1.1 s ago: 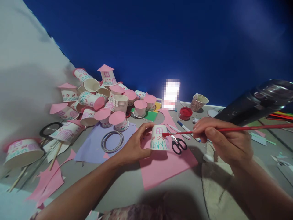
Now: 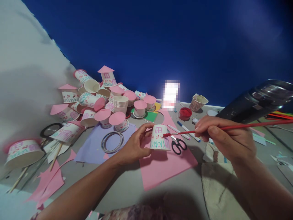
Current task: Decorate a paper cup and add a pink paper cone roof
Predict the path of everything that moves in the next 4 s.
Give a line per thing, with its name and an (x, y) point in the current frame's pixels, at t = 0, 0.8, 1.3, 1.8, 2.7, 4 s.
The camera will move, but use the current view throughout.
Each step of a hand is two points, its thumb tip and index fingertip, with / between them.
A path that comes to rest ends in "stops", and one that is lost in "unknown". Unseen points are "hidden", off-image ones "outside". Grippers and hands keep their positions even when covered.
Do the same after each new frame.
decorated white paper cup: (160, 137) (160, 139) (161, 140) (161, 141) (158, 134) (151, 132)
long red paintbrush: (229, 128) (229, 127) (228, 126) (227, 125) (244, 116) (217, 67)
left hand: (154, 153)/(158, 127) (154, 154)/(159, 129) (155, 156)/(160, 130) (154, 156)/(159, 130) (153, 147)/(154, 124) (150, 139)/(150, 122)
right hand: (207, 128)/(197, 135) (212, 126)/(199, 132) (205, 127)/(194, 134) (213, 125)/(201, 130) (223, 110)/(213, 110) (206, 75)/(210, 79)

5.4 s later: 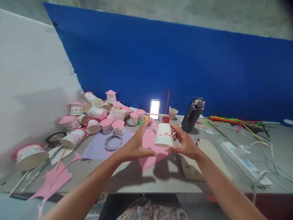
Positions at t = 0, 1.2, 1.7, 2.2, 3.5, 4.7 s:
decorated white paper cup: (164, 135) (153, 132) (146, 129) stops
white marker with pink end: hidden (175, 129) (175, 129) hidden (172, 118) (177, 127)
left hand: (158, 156)/(153, 120) (149, 140)/(150, 125) (144, 136)/(147, 121) (141, 135)/(143, 121) (143, 135)/(142, 122) (144, 135)/(141, 123)

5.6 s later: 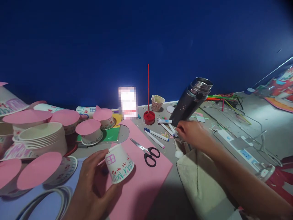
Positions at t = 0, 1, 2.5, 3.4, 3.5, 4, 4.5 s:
decorated white paper cup: (119, 164) (120, 166) (118, 155) (108, 178) (108, 178) (111, 178) (111, 180)
white marker with teal end: (173, 130) (165, 151) (161, 136) (156, 163) (156, 161) (151, 167) (149, 170)
left hand: (115, 173)/(109, 152) (121, 185)/(122, 161) (117, 171)/(116, 142) (121, 189)/(105, 160) (122, 190)/(105, 160) (125, 193)/(110, 160) (126, 196)/(110, 161)
right hand: (178, 127)/(179, 130) (172, 159)/(175, 163) (149, 139)/(147, 141) (138, 174)/(137, 171) (139, 170)/(137, 169) (133, 178)/(132, 180) (132, 180)/(131, 185)

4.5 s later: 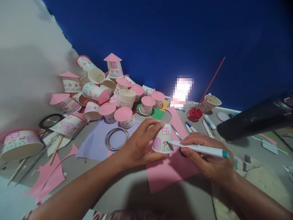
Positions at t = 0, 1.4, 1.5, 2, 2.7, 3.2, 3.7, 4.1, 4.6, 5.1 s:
decorated white paper cup: (163, 139) (165, 138) (166, 138) (167, 138) (168, 139) (167, 137) (170, 138) stops
white marker with teal end: (199, 149) (204, 147) (210, 144) (205, 147) (205, 146) (210, 146) (215, 143) (211, 145) (212, 146) (221, 142)
left hand: (168, 156)/(168, 125) (168, 154)/(170, 126) (166, 152)/(169, 125) (165, 152)/(170, 125) (166, 154)/(169, 126) (164, 152)/(168, 125) (162, 149)/(167, 123) (160, 150)/(166, 125) (160, 150)/(167, 125) (158, 149)/(167, 123)
right hand: (183, 146)/(182, 148) (188, 144)/(186, 146) (192, 141)/(191, 143) (189, 144)/(188, 146) (189, 144)/(189, 146) (192, 143)/(191, 146) (198, 139)/(196, 143) (193, 143)/(192, 145) (194, 143)/(192, 146) (200, 139)/(201, 143)

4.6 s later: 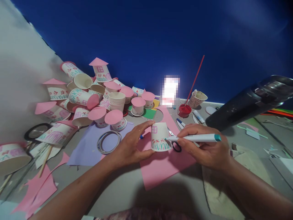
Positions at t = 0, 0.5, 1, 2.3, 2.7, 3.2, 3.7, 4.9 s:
decorated white paper cup: (161, 137) (160, 136) (158, 137) (158, 138) (157, 135) (159, 135) (157, 136) (155, 134)
white marker with teal end: (193, 138) (200, 133) (196, 137) (194, 137) (205, 129) (178, 130) (175, 127) (186, 134)
right hand: (178, 138)/(177, 140) (183, 133)/(184, 137) (181, 137)/(181, 141) (178, 139)/(178, 142) (188, 129)/(183, 124) (165, 150)/(166, 121) (167, 149)/(167, 119) (176, 135)/(173, 135)

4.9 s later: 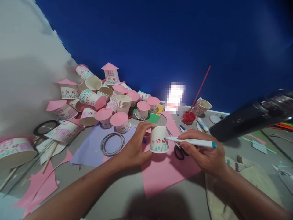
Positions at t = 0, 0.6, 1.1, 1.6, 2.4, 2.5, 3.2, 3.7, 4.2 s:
white marker with teal end: (191, 142) (192, 141) (197, 136) (198, 138) (201, 138) (201, 138) (202, 138) (201, 140) (199, 141)
left hand: (151, 150)/(159, 127) (150, 151)/(159, 128) (154, 151)/(155, 126) stops
right hand: (181, 141)/(178, 141) (182, 139)/(180, 140) (187, 135)/(185, 136) (187, 137)/(185, 138) (188, 137)/(187, 140) (188, 137)/(188, 141) (188, 137)/(187, 140) (189, 139)/(186, 142) (187, 140)/(185, 143)

